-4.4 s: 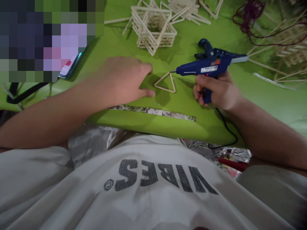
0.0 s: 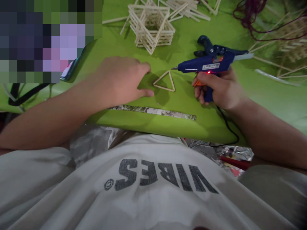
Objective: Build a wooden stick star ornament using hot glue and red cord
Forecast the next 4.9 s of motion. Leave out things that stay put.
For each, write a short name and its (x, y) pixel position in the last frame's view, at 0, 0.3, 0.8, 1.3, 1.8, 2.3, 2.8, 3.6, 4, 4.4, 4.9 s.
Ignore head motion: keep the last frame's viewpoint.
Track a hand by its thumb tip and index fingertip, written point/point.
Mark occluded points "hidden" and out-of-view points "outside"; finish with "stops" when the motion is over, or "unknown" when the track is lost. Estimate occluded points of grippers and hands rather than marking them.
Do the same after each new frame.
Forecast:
blue hot glue gun: (208, 65) (204, 65) (270, 29) (240, 40) (191, 83) (190, 84) (187, 85) stops
left hand: (152, 91)/(145, 73) (151, 91)/(144, 73) (151, 91)/(143, 74) (146, 91)/(142, 73) (144, 93)/(130, 77) (143, 93)/(132, 78) (144, 93)/(129, 78) (144, 92)/(128, 78) (144, 92)/(128, 79) (144, 92)/(130, 78) (144, 93)/(133, 76)
right hand: (191, 70)/(197, 86) (189, 71)/(192, 85) (258, 36)/(245, 56) (209, 63)/(203, 77) (177, 92)/(182, 102) (176, 91)/(180, 100) (174, 92)/(180, 102) (173, 92)/(183, 104) (174, 92)/(180, 102) stops

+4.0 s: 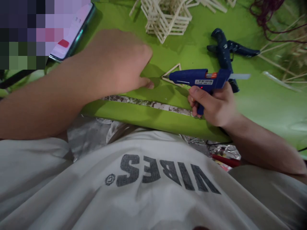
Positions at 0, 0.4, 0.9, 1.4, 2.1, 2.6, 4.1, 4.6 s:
right hand: (186, 86)/(189, 99) (187, 86)/(189, 99) (186, 87)/(189, 99) (187, 86)/(189, 99) (187, 89)/(196, 101) (187, 89)/(192, 100) stops

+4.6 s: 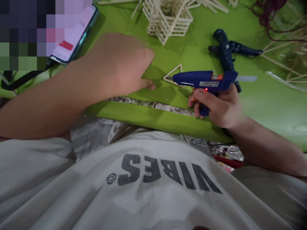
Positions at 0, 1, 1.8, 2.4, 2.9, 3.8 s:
blue hot glue gun: (205, 80) (204, 81) (204, 82) (204, 81) (244, 67) (209, 80)
right hand: (191, 91)/(193, 101) (189, 91)/(195, 101) (188, 91)/(192, 102) (186, 90)/(190, 101) (219, 82)/(213, 91) (193, 90)/(191, 96)

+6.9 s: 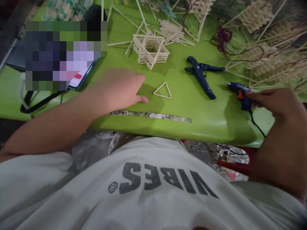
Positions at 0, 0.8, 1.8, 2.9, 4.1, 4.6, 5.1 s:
left hand: (147, 99)/(142, 86) (148, 98)/(143, 89) (159, 95)/(155, 90) (159, 96)/(157, 90) (159, 98)/(159, 90) (158, 99)/(161, 87) (154, 99)/(159, 87)

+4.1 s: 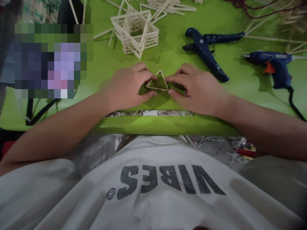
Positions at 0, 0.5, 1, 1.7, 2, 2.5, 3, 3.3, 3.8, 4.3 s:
left hand: (153, 92)/(154, 81) (152, 93)/(155, 78) (149, 94)/(153, 78) (149, 93)/(153, 78) (149, 94)/(154, 78) (149, 94)/(153, 78) (149, 94)/(152, 78) (149, 92)/(151, 77) (148, 91)/(150, 77) (149, 83)/(153, 77)
right hand: (171, 91)/(163, 84) (172, 90)/(163, 84) (178, 88)/(169, 89) (174, 85)/(170, 90) (172, 83)/(172, 91) (173, 83)/(171, 86) (173, 79)/(173, 85) (175, 81)/(167, 81) (174, 81)/(171, 83) (176, 82)/(172, 83)

